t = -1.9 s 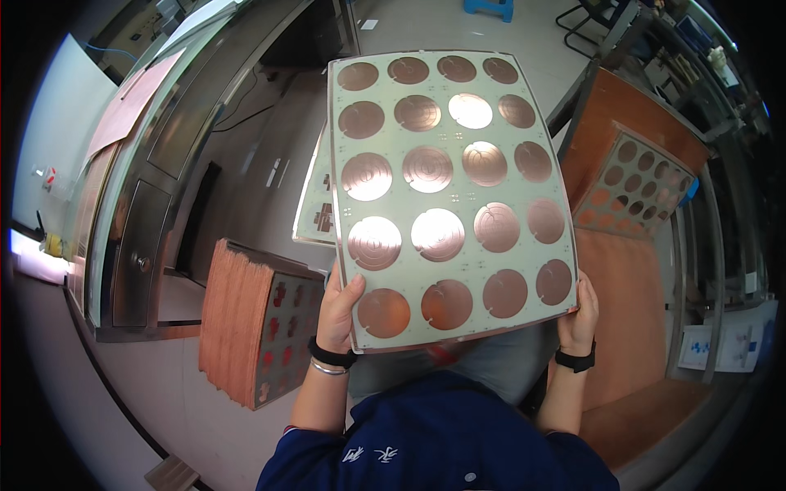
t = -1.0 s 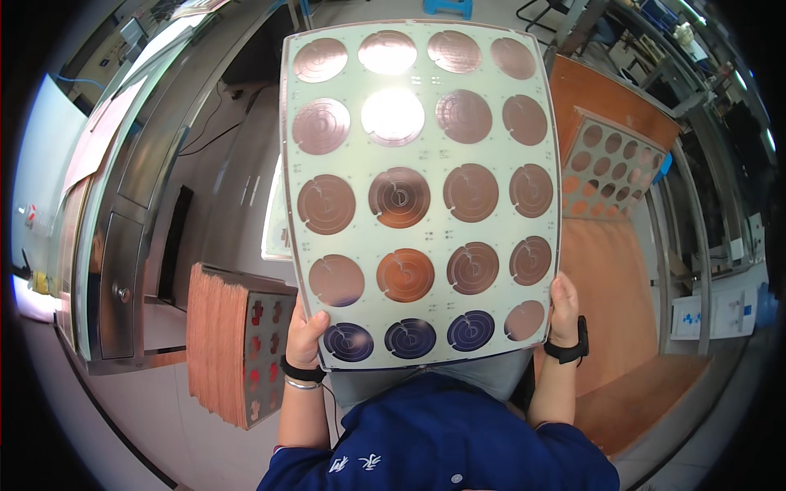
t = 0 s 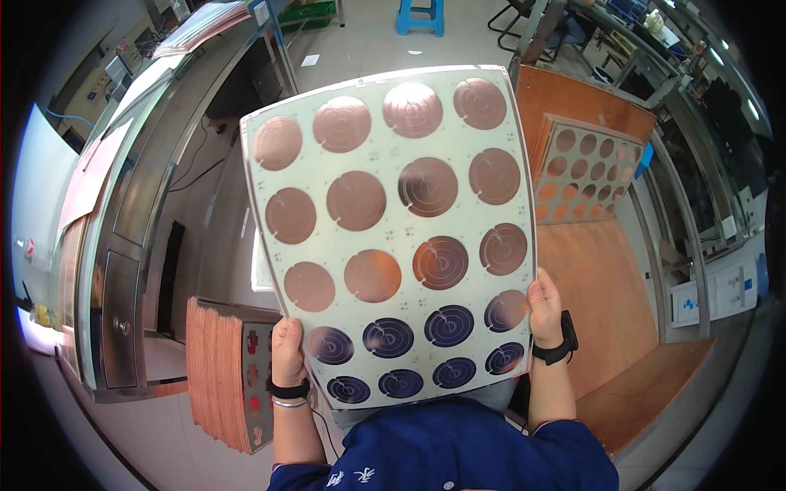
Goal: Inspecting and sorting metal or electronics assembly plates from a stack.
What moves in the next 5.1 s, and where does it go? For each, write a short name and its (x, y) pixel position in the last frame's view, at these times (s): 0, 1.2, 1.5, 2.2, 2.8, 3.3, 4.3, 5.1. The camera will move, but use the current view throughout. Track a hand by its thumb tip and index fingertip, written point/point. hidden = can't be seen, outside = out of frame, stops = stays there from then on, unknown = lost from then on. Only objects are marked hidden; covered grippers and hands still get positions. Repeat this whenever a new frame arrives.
pale green panel with copper circles: (398, 239) (406, 251) (416, 262) (405, 211) (395, 259) (407, 243) (443, 280) (573, 220)
left hand: (291, 319)/(309, 309) (305, 317)/(317, 309) (276, 307)/(313, 298) (282, 305)/(288, 285) (268, 311)/(271, 307) (237, 319)/(242, 315) (291, 309)/(294, 285) (368, 298)/(374, 275)
right hand: (533, 285)/(517, 276) (544, 244)/(521, 239) (531, 242)/(512, 231) (592, 247)/(581, 227) (562, 256)/(550, 241) (584, 246)/(583, 235) (571, 263)/(559, 238) (602, 295)/(603, 278)

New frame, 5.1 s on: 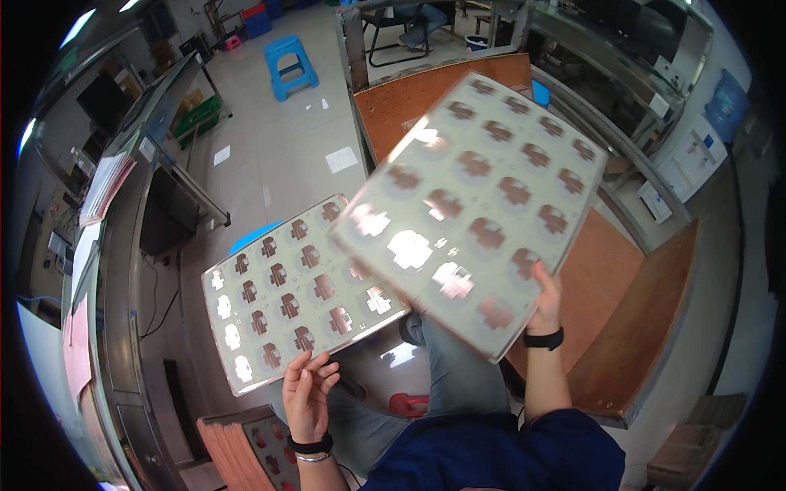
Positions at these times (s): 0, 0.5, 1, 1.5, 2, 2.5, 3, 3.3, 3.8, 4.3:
pale green panel with copper circles: (479, 206) (534, 223) (490, 155) (469, 158) stops
pale green panel with copper circles: (298, 295) (298, 295) (298, 295) (298, 295) (290, 297) (304, 306) (301, 300) (309, 316) (330, 332) (326, 337)
left hand: (305, 372)/(305, 350) (299, 373)/(302, 360) (288, 370)/(291, 358) (232, 393)/(228, 384) (231, 387)/(229, 382) (222, 410)/(224, 394) (289, 386)/(288, 365) (270, 391)/(272, 373) (284, 397)/(285, 384) (281, 397)/(283, 388)
right hand: (536, 265)/(532, 246) (562, 236)/(562, 227) (452, 187)/(446, 175) (399, 292)/(393, 269) (393, 305)/(385, 283) (446, 265)/(428, 258) (410, 326)/(394, 310) (449, 270)/(429, 256) (420, 286)/(406, 288) (416, 291)/(402, 294)

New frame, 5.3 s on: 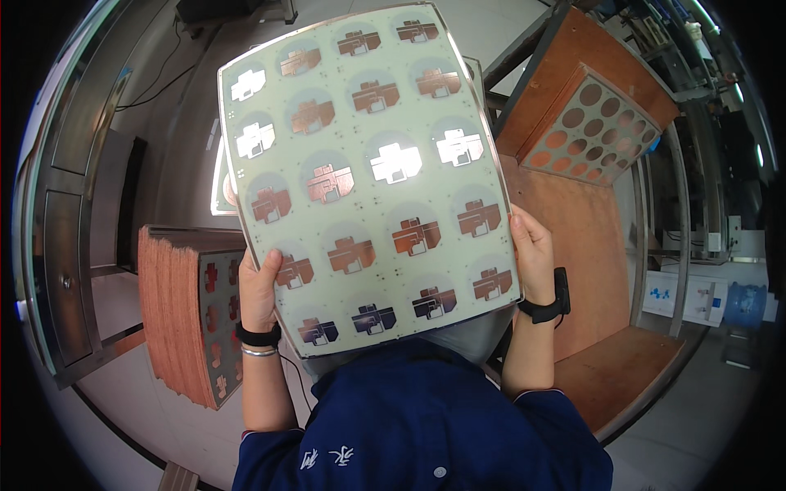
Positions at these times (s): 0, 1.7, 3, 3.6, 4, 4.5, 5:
pale green panel with copper circles: (366, 176) (376, 177) (425, 131) (432, 151) (432, 162) (431, 167) (430, 170)
left hand: (275, 251)/(278, 231) (291, 273)/(289, 247) (208, 216)/(214, 191) (254, 175)/(275, 137) (289, 190)/(292, 150) (288, 192)/(290, 157) (288, 199)/(286, 164)
right hand: (515, 215)/(496, 203) (519, 231)/(505, 239) (612, 204)/(605, 173) (590, 179)/(579, 152) (580, 179)/(566, 155) (577, 183)/(568, 160) (575, 182)/(557, 159)

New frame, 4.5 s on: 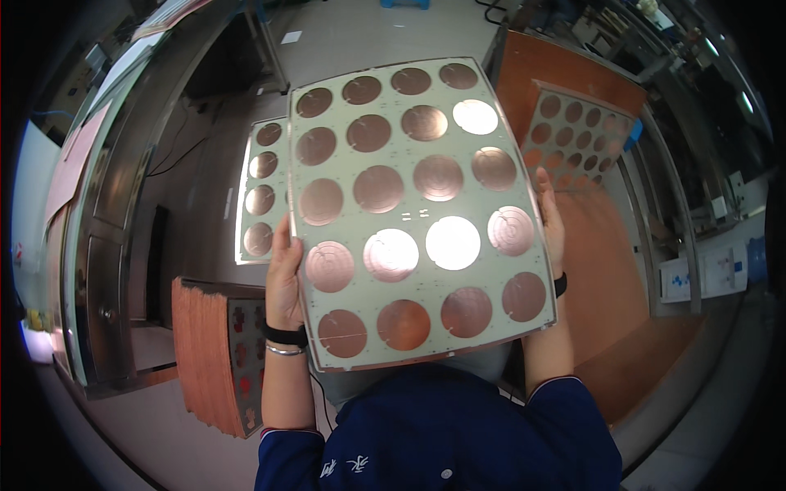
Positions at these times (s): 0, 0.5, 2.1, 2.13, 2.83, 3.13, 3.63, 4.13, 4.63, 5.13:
pale green panel with copper circles: (414, 206) (416, 207) (370, 136) (366, 133) (411, 204) (413, 214) (410, 215) (408, 211) (403, 130) (403, 208)
left hand: (298, 239)/(298, 213) (299, 245)/(296, 219) (356, 288)/(358, 242) (367, 282)/(361, 240) (310, 275)/(327, 252) (310, 268)/(329, 251) (295, 265)/(313, 282) (271, 262)/(301, 257) (324, 276)/(319, 246) (271, 291)/(270, 270)
right hand: (546, 191)/(532, 172) (542, 191)/(523, 175) (524, 234)/(508, 214) (518, 238)/(504, 215) (546, 234)/(522, 218) (539, 233)/(518, 218) (535, 233)/(511, 214) (529, 229)/(504, 212) (475, 245)/(460, 222) (602, 225)/(589, 200)

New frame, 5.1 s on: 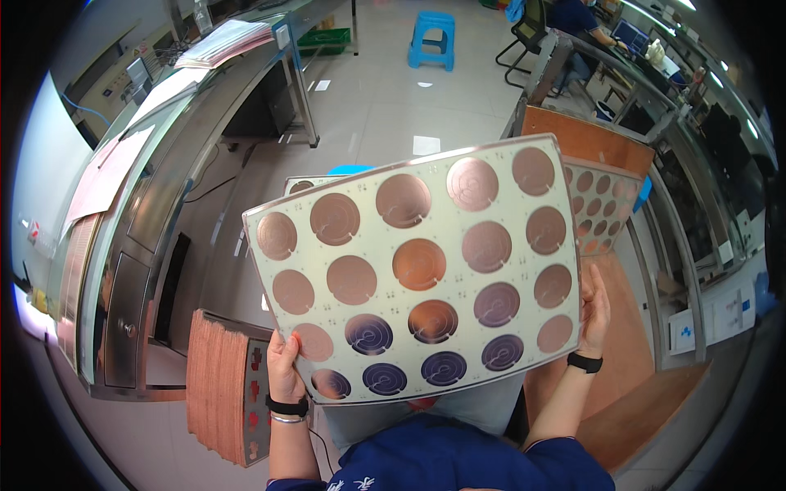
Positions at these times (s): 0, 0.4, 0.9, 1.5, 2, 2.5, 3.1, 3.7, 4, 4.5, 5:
pale green panel with copper circles: (420, 277) (425, 301) (443, 348) (465, 309) (535, 237) (597, 283) (584, 213) (587, 212) (577, 209) stops
left hand: (293, 337)/(293, 319) (288, 344)/(292, 329) (280, 335)/(272, 329) (295, 327)/(300, 302) (359, 319)/(352, 286) (403, 327)/(411, 316) (379, 313)/(385, 306) (324, 296)/(331, 288) (277, 306)/(284, 300) (329, 472)/(328, 470) (333, 466)/(332, 465)
right hand: (602, 291)/(592, 269) (575, 300)/(569, 290) (604, 277)/(594, 268) (582, 297)/(561, 285) (550, 329)/(522, 309) (621, 326)/(616, 315) (603, 250)/(604, 243) (520, 243)/(545, 230) (512, 263)/(511, 250) (544, 273)/(541, 259) (527, 278)/(521, 265)

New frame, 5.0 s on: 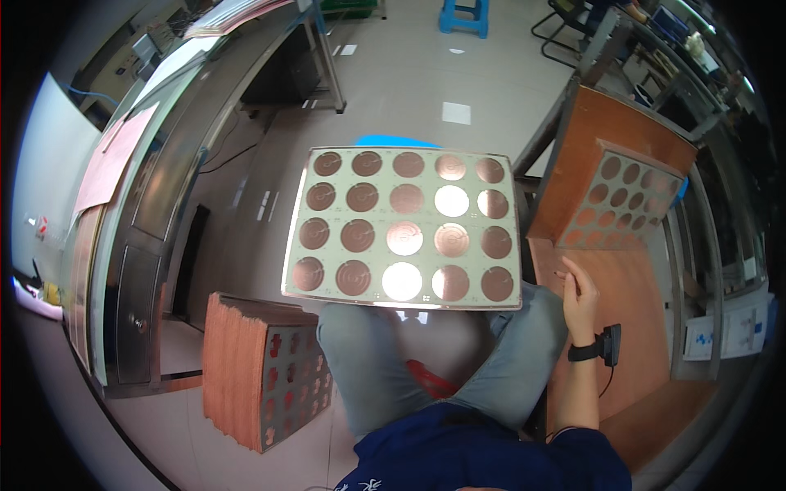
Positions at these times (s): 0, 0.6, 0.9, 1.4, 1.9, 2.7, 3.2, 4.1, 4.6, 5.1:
pale green panel with copper circles: (404, 222) (404, 222) (404, 222) (404, 222) (404, 222) (404, 222) (411, 230) (397, 203) (420, 241) (450, 228)
left hand: (348, 445)/(347, 443) (354, 451)/(353, 450) (357, 459)/(357, 459) (337, 309)/(352, 310) (298, 270)/(297, 261) (288, 261)/(288, 263) (290, 304)/(289, 289) (352, 327)/(350, 291) (317, 321)/(335, 303) (299, 322)/(337, 291)
right hand: (571, 276)/(567, 261) (567, 276)/(562, 261) (613, 279)/(613, 259) (561, 273)/(562, 251) (507, 283)/(517, 258) (499, 287)/(512, 259) (558, 266)/(551, 251) (515, 305)/(507, 285) (585, 285)/(552, 267) (559, 284)/(545, 262)

